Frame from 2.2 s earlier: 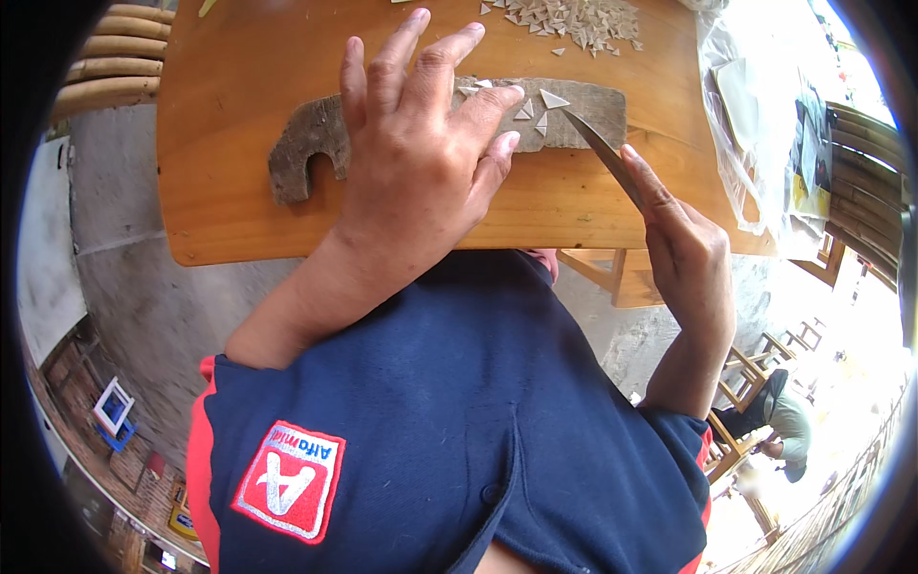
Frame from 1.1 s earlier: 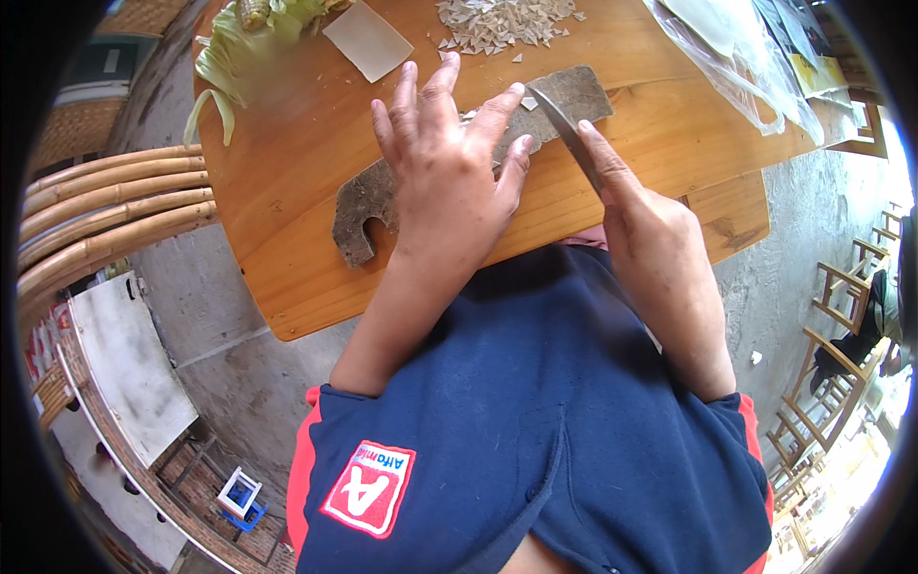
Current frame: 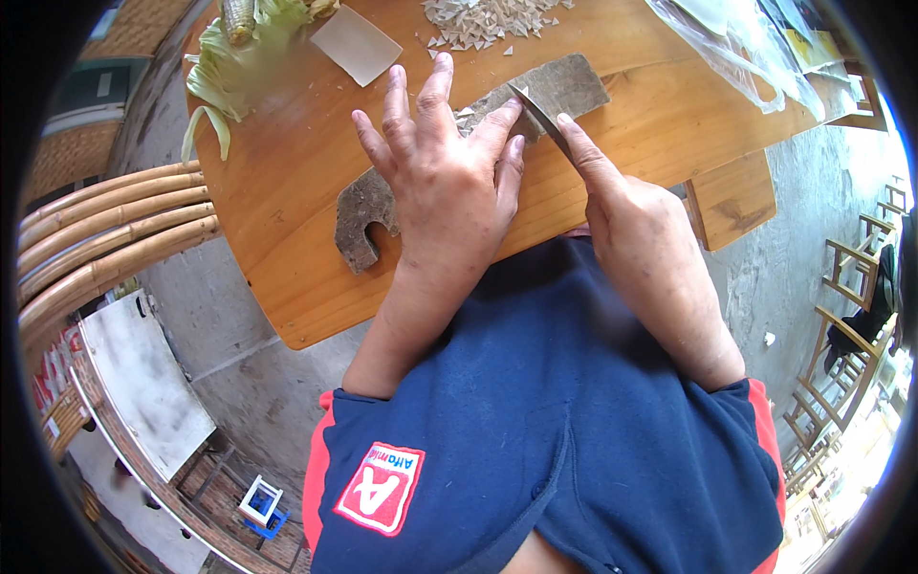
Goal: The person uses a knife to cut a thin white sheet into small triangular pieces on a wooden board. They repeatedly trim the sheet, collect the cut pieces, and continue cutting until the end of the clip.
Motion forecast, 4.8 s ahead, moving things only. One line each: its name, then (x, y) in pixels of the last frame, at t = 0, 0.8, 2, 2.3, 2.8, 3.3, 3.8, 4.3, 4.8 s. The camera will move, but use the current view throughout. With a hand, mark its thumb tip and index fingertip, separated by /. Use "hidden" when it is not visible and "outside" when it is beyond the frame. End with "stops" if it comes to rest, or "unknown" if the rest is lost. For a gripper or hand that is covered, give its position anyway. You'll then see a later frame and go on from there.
kitchen knife: (561, 141) (584, 147) (560, 150) (554, 148) (579, 168) (558, 165) (574, 141) (562, 138) (551, 131)
small white triangular pieces: (519, 98) (476, 123) stops
left hand: (512, 142)/(512, 110) (515, 150)/(504, 125) (514, 153)/(515, 127) (519, 154)/(515, 126) (510, 148)/(510, 123) (495, 139)/(487, 102) (512, 133)/(504, 92) (513, 139)/(510, 100) (510, 140)/(509, 101)
right hand: (601, 198)/(563, 122) (616, 197)/(587, 129) (596, 209)/(564, 132) (589, 221)/(565, 128) (612, 226)/(591, 143) (602, 221)/(568, 146) (613, 197)/(580, 126) (601, 187)/(562, 117) (594, 210)/(566, 119)

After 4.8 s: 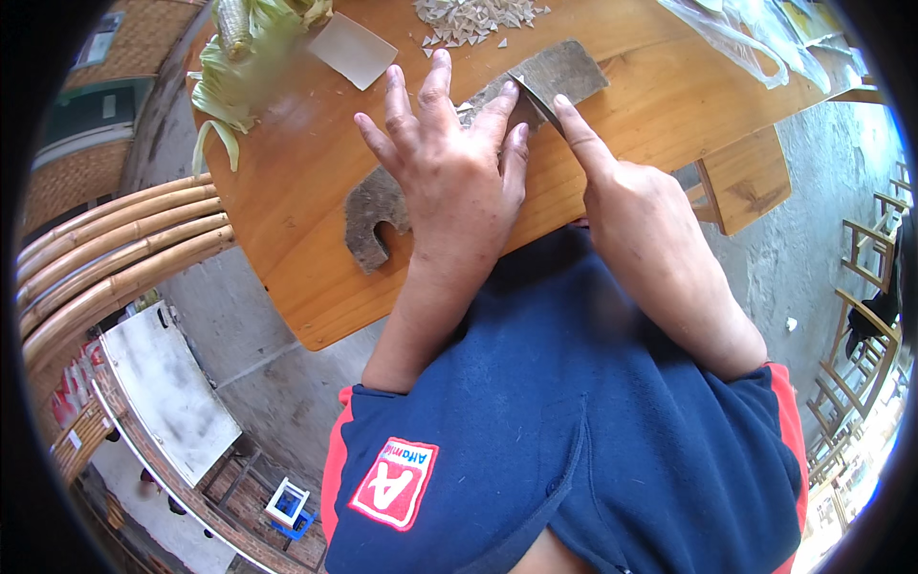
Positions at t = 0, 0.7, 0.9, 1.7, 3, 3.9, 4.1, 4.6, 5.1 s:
kitchen knife: (554, 121) (549, 138) (532, 159) (572, 28) outside (550, 10) (532, 16) (535, 31) (506, 20)
notched wooden cutting board: (470, 115) (470, 115) (470, 115) (470, 115) (458, 67) (423, 99) (437, 132) (462, 175) (453, 171)
small white triangular pieces: (466, 109) (479, 133) (482, 127) (469, 60) (434, 21) (434, 21) (434, 21) (434, 21) outside
left hand: (514, 132)/(510, 93) (415, 158)/(393, 123) (413, 156)/(394, 123) (431, 152)/(416, 127) (458, 108)/(428, 89) (402, 188)/(338, 129) (424, 198)/(373, 146) (443, 226)/(407, 178) (448, 216)/(411, 167)
right hand: (604, 197)/(568, 107) (609, 142)/(593, 130) (588, 151)/(578, 141) (606, 41)/(619, 38) outside/(654, 23) (556, 44)/(564, 43) (567, 23)/(577, 24) (569, 24)/(576, 22) (534, 20)/(549, 14)

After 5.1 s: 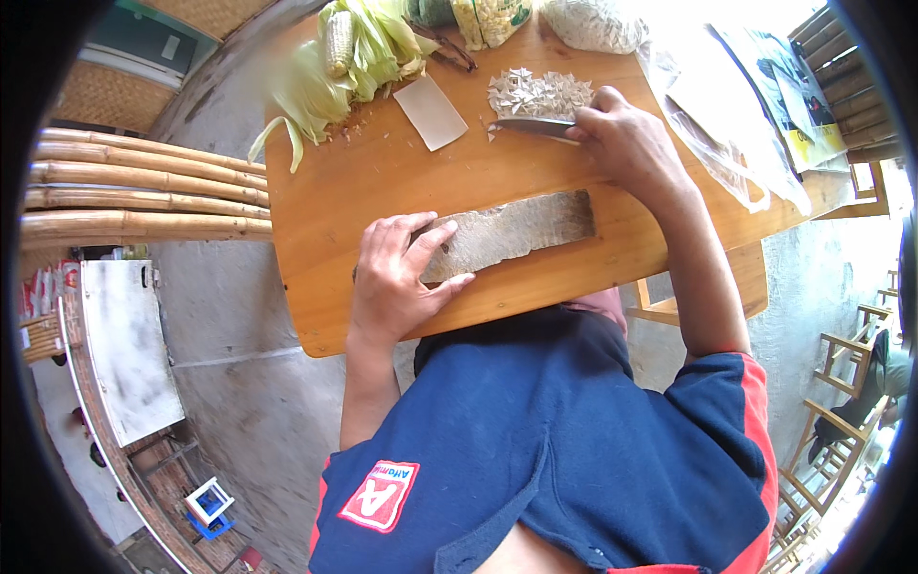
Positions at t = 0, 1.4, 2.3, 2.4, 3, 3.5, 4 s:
kitchen knife: (552, 128) (521, 139) (613, 125) stops
notched wooden cutting board: (480, 240) (491, 209) stops
thin white sheet: (430, 112) (410, 110) (464, 154) (468, 148) (433, 58) (449, 75) (453, 82)
left hand: (462, 275)/(447, 227) (420, 121)/(382, 93) (449, 159)/(441, 127) (451, 149)/(445, 117) (416, 67)/(433, 54) (382, 89)/(452, 75) (381, 82)/(449, 70)
right hand: (572, 132)/(585, 128) (533, 138)/(548, 130) (550, 129)/(554, 96) (537, 129)/(540, 88) (477, 65)/(429, 20) (483, 110)/(428, 63) (479, 122)/(418, 89)

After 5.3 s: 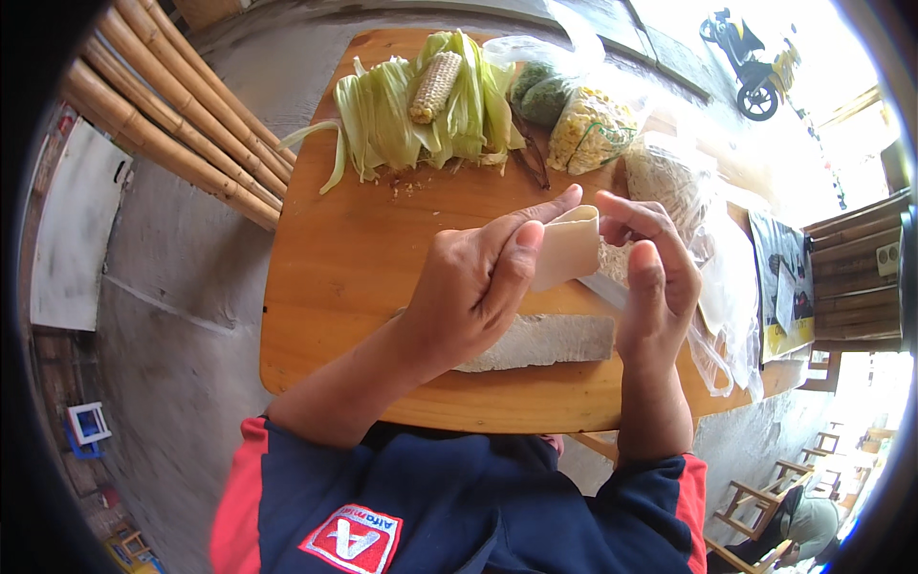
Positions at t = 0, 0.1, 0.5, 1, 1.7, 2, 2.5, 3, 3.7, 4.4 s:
thin white sheet: (562, 248) (567, 252) (567, 258) (564, 254) (554, 244) (551, 245) (539, 243) (535, 216) (549, 220) (546, 216)
left hand: (528, 226)/(557, 198) (528, 229)/(560, 204) (532, 237)/(562, 210) (567, 250)/(570, 200) (555, 239)/(553, 180) (550, 234)/(550, 183) (539, 217)/(541, 181) (527, 204)/(534, 166) (548, 228)/(546, 171) (558, 234)/(527, 160)
right hand: (630, 245)/(601, 196) (605, 240)/(592, 211) (576, 239)/(572, 232) (581, 226)/(577, 232) (587, 220)/(564, 239) (578, 219)/(554, 248) (563, 222)/(547, 261) (522, 258)/(551, 208) (528, 254)/(553, 205) (538, 253)/(553, 213)

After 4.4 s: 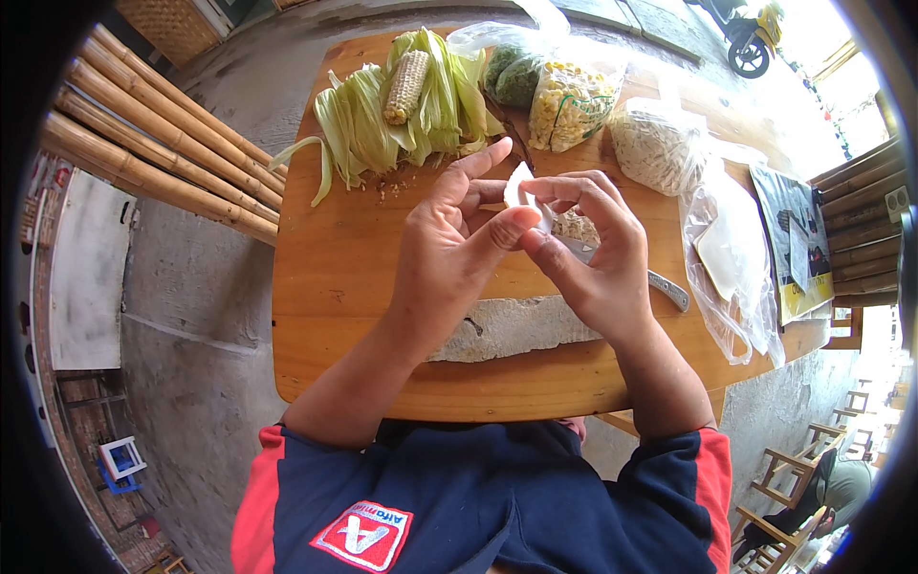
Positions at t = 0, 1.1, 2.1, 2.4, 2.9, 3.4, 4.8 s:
kitchen knife: (653, 280) (653, 280) (653, 280) (653, 280) (653, 280) (653, 280) (613, 276)
notched wooden cutting board: (519, 326) (519, 326) (519, 326) (519, 326) (489, 318) stops
thin white sheet: (524, 197) (563, 190) (543, 285) (557, 255) (525, 320) stops
thin white square sheet: hidden hidden (496, 216) (497, 226) (481, 242) stops
left hand: (533, 213)/(500, 143) (515, 209)/(521, 165) (487, 211)/(482, 190) (499, 205)/(489, 165) (479, 335)/(483, 298) (489, 342)/(504, 317) (505, 375)/(516, 326)
right hand: (521, 235)/(531, 192) (599, 165)/(569, 181) (543, 306)/(528, 262) (563, 250)/(559, 242) (540, 289)/(540, 283) (541, 294)/(546, 289) (660, 282)/(656, 264)

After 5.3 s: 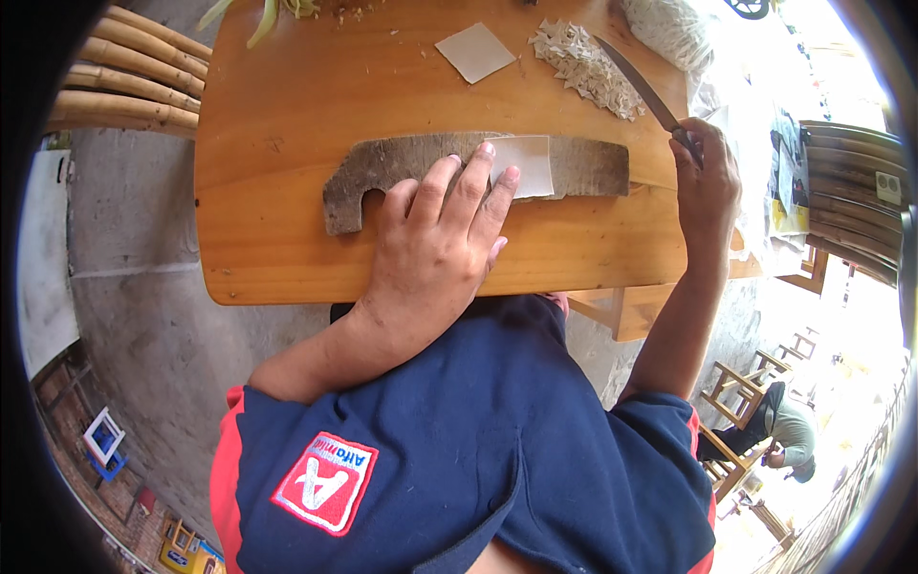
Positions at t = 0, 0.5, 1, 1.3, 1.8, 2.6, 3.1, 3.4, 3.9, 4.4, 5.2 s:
kitchen knife: (661, 110) (657, 127) (551, 180) (547, 180) (546, 180) (544, 180) (535, 176) (538, 180) (552, 189) (569, 203) (593, 230)
left hand: (488, 243)/(507, 176) (487, 242)/(507, 177) (485, 241)/(509, 176) (484, 241)/(510, 177) (484, 241)/(507, 180) (484, 243)/(508, 179) (480, 241)/(516, 180) (475, 244)/(533, 190) stops
right hand: (679, 143)/(683, 128) (672, 159)/(673, 142) (606, 214)/(570, 165) (607, 226)/(564, 169) (602, 227)/(559, 171) (604, 228)/(560, 169) (605, 225)/(553, 165) (613, 226)/(547, 161) (620, 240)/(563, 175) (630, 257)/(582, 194) (646, 286)/(613, 223)

